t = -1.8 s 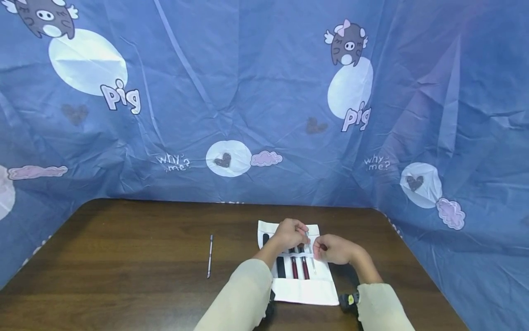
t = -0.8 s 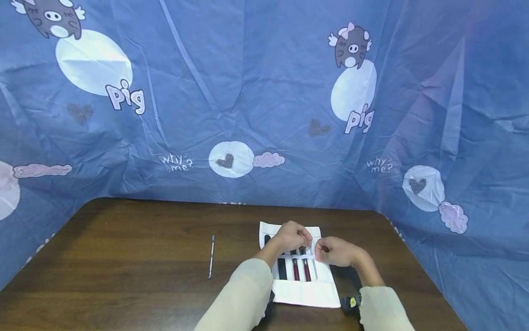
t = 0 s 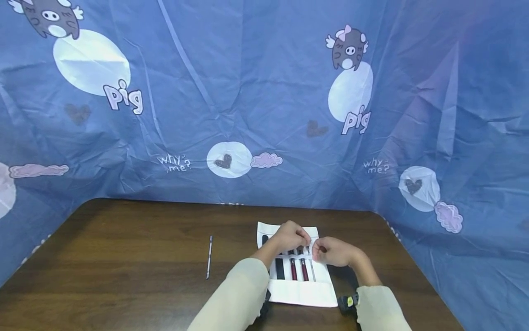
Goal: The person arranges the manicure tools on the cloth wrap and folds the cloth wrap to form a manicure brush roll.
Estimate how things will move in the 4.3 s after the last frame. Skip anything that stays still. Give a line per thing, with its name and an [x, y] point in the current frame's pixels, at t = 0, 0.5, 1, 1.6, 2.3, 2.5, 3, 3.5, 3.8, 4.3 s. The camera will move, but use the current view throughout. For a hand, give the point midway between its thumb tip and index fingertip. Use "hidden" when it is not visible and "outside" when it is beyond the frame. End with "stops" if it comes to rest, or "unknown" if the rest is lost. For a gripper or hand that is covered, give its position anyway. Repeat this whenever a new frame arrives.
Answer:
thin silver manicure tool: [209, 257] [209, 257] [209, 257] [209, 257] [209, 256] [209, 256] [209, 256] [220, 244] [237, 235] [271, 226]
left hand: [304, 239] [289, 220] [251, 215] [215, 228] [213, 244] [213, 244] [213, 241] [223, 229] [239, 221] [269, 211]

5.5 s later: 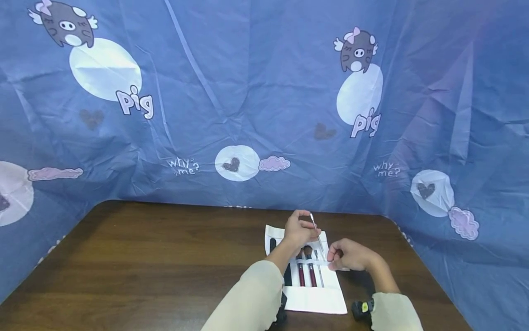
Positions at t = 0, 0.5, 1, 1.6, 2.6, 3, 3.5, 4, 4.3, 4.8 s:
thin silver manicure tool: [317, 234] [319, 240] [319, 241] [322, 247] [323, 255] [324, 259] [326, 268] stops
left hand: [311, 220] [312, 225] [313, 225] [317, 229] [314, 233] [315, 237] [317, 243] [316, 246] [316, 246] [314, 242]

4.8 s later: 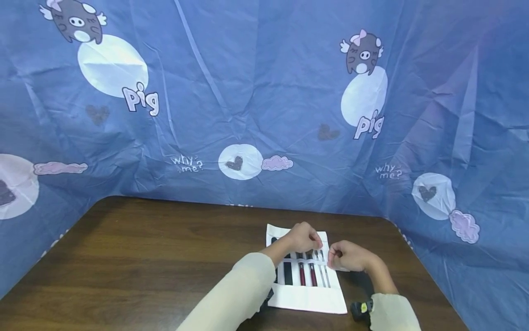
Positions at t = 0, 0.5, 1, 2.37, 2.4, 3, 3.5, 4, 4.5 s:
white cloth wrap: [303, 268] [303, 268] [302, 268] [286, 269] [285, 269] [281, 269] [269, 269] [260, 274] [257, 281]
thin silver manicure tool: [326, 268] [326, 269] hidden [296, 247] [297, 247] [290, 245] [272, 244] [264, 249] [262, 255]
thin silver manicure tool: [320, 269] [320, 269] hidden [293, 252] [293, 252] [288, 250] [273, 249] [265, 255] [263, 261]
left hand: [315, 242] [305, 240] [288, 251] [271, 275] [270, 274] [258, 270] [248, 282] [237, 290] [233, 297]
right hand: [326, 258] [324, 256] [308, 259] [297, 264] [297, 264] [283, 277] [286, 274] [278, 285] [276, 295]

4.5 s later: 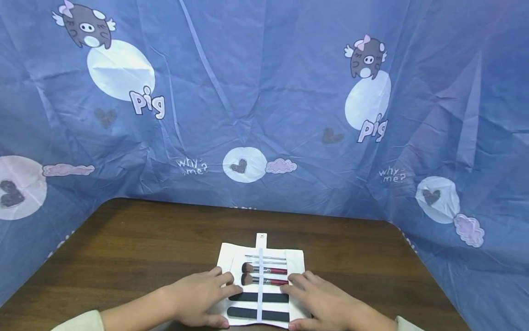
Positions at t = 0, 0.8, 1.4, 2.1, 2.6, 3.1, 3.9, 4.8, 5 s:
white cloth wrap: [261, 283] [260, 284] [260, 280] [260, 272] [261, 269] [260, 269] [261, 270] [262, 267] [262, 265]
left hand: [237, 299] [225, 300] [214, 299] [219, 273] [216, 266] [217, 268] [227, 261] [236, 275] [238, 268]
right hand: [280, 298] [284, 307] [292, 298] [290, 280] [292, 267] [294, 269] [292, 264] [279, 277] [279, 270]

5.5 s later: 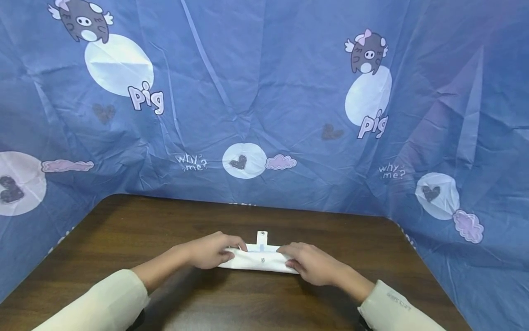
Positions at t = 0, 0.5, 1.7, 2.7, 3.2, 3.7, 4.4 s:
left hand: [239, 249] [238, 244] [249, 243] stops
right hand: [278, 253] [278, 248] [280, 246] [259, 233] [258, 232] [258, 240] [259, 242]

